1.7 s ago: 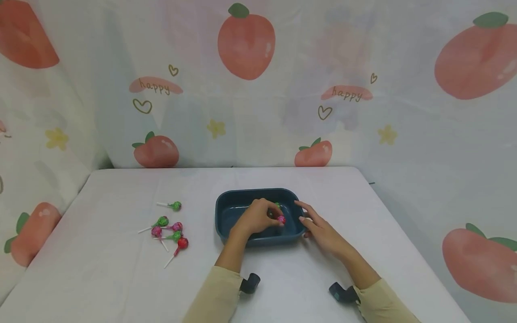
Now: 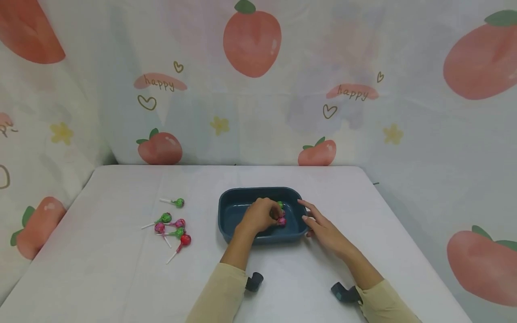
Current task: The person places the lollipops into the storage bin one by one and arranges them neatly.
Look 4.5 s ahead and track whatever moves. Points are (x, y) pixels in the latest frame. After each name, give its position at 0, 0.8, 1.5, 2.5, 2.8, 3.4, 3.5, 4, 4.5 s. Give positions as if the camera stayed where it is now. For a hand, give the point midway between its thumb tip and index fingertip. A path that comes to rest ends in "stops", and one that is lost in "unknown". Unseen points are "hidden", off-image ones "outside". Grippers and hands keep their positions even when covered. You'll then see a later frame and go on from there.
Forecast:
green lollipop: (162, 220) (162, 220) (162, 220) (162, 220) (164, 218) (164, 217) (164, 217) (164, 211) (180, 201)
left hand: (289, 219) (264, 209) (233, 205) (179, 214) (176, 215) (178, 217) (177, 217) (179, 209) (193, 200)

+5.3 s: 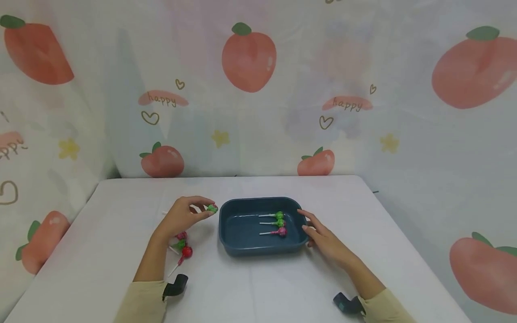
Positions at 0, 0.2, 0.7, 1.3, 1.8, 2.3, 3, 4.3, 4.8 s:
green lollipop: (210, 209) (216, 211) (232, 212) (249, 216) (261, 220) (272, 224) (280, 233) stops
left hand: (224, 209) (230, 211) (245, 212) (264, 217) (274, 221) (285, 224) (293, 233) stops

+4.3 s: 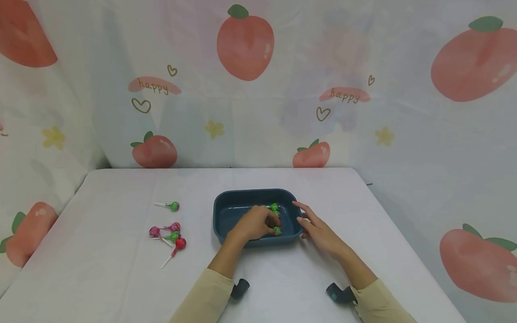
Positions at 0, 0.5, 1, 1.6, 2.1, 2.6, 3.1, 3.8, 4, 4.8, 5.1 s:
left hand: (288, 230) (287, 228) (287, 228) (287, 227) (285, 223) (276, 221) (267, 220) (244, 206) (234, 198) (204, 196) (197, 202)

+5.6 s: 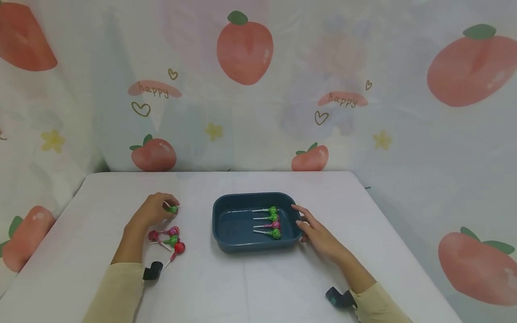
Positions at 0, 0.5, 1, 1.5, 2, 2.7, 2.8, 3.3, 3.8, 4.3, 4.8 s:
green lollipop: (172, 209) (171, 209) (171, 209) (172, 208) (182, 205) (195, 200) (197, 199) (206, 199) (221, 200) (231, 204) (244, 210)
left hand: (187, 211) (185, 211) (184, 211) (187, 209) (195, 206) (209, 202) (211, 201) (218, 200) (234, 202) (244, 205) (257, 211)

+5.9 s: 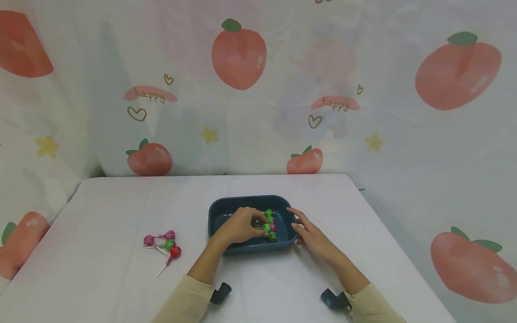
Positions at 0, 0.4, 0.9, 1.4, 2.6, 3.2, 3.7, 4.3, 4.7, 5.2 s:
green lollipop: (265, 228) (267, 230) (268, 231) (273, 234) (273, 236) (274, 240) stops
left hand: (277, 228) (281, 231) (282, 232) (286, 235) (284, 238) (284, 237) (283, 235) (272, 227) (265, 225) (260, 226)

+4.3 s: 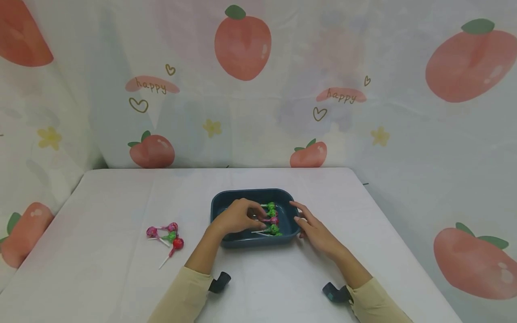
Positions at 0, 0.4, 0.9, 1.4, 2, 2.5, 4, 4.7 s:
left hand: (275, 221) (268, 220) (262, 220) (250, 216) (234, 214) (212, 213) (169, 230) (163, 228)

